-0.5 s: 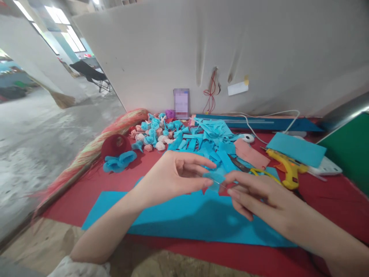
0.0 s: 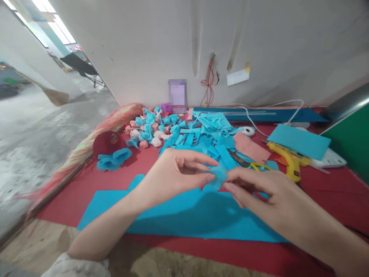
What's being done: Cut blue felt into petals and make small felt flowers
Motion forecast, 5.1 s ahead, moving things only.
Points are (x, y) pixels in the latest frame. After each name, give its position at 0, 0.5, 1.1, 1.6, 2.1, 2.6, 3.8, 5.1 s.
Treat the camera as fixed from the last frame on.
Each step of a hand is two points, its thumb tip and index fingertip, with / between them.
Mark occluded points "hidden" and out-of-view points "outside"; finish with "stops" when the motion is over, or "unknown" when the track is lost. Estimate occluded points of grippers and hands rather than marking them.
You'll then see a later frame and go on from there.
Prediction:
small blue felt petal: (218, 176) (220, 178) (219, 179) (220, 178) (220, 177) (221, 175) (216, 168) (210, 164)
thin wire stem: hidden hidden hidden (231, 178) (231, 176) (231, 168) (226, 166) (221, 167)
left hand: (214, 179)/(218, 168) (224, 187)/(226, 180) (224, 185)/(224, 185) (225, 182)/(229, 183) (227, 180)/(232, 176) (215, 163)/(228, 170) (218, 169)/(221, 172) (218, 166)/(215, 156)
right hand: (226, 185)/(226, 198) (231, 185)/(237, 206) (233, 184)/(227, 187) (233, 181)/(231, 183) (233, 180)/(231, 183) (233, 172)/(232, 178) (228, 171)/(228, 173) (221, 172)/(222, 174)

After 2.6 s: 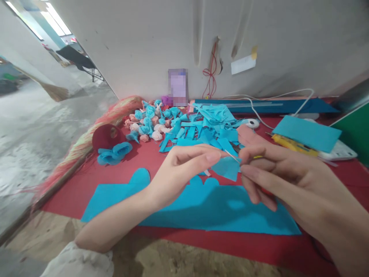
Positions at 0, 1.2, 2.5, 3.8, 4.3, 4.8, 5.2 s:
small blue felt petal: (226, 167) (220, 160) (213, 156) (213, 155) (212, 160) (199, 146) (206, 151)
thin wire stem: (236, 160) (231, 158) (226, 159) hidden (230, 179) (221, 174) (222, 173)
left hand: (219, 154)/(234, 162) (222, 161)/(226, 164) (222, 158)/(220, 148) (223, 160)/(220, 150) (226, 164)/(225, 153) (209, 150)/(208, 140) (213, 154)/(212, 146)
right hand: (239, 164)/(238, 171) (233, 163)/(233, 166) (225, 165)/(226, 166) unknown

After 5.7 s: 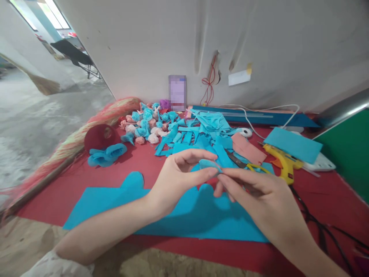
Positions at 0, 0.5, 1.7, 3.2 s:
small blue felt petal: (209, 166) (212, 171) (204, 165) (201, 156)
thin wire stem: (222, 173) (223, 174) hidden (214, 187)
yellow hot glue gun: (285, 161) (285, 161) (285, 161) (312, 146)
left hand: (220, 170)/(216, 161) (217, 168)/(219, 167) (211, 156)/(209, 157) (208, 152)/(205, 155)
right hand: (220, 177)/(217, 190) (222, 178)/(219, 196) (212, 175)/(204, 178) (285, 169)/(289, 167)

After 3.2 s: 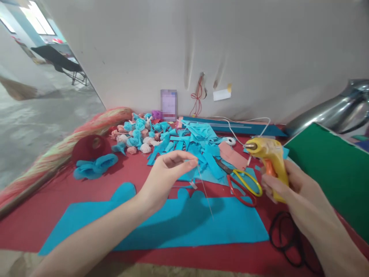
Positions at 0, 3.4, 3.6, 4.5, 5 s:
small blue felt petal: (193, 164) (189, 157) (188, 157) (179, 149) (189, 170)
thin wire stem: (205, 191) (196, 194) (193, 185) (195, 176) (196, 171)
yellow hot glue gun: (271, 154) hidden hidden hidden (249, 160)
left hand: (198, 160)/(196, 163) (193, 158)/(190, 161) (190, 156)/(189, 159) (181, 143)/(180, 146) (190, 158)/(189, 159)

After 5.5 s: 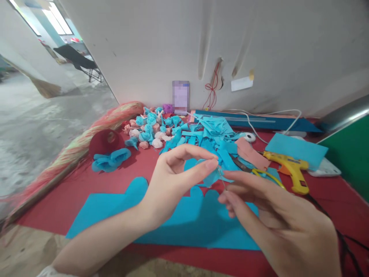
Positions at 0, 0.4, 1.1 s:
small blue felt petal: (213, 175) (214, 174) (223, 176)
thin wire stem: (223, 179) (222, 178) (236, 173)
left hand: (215, 164)/(216, 164) (215, 163)/(216, 165) (212, 167)/(225, 159)
right hand: (232, 194)/(224, 179) (231, 191)/(219, 179) (245, 194)/(242, 184)

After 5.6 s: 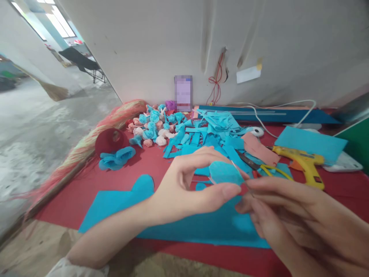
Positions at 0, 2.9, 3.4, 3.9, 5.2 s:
left hand: (249, 193)/(250, 191) (238, 186)/(247, 188) (240, 188)/(246, 192) (238, 189)/(248, 190) (229, 176)/(246, 183)

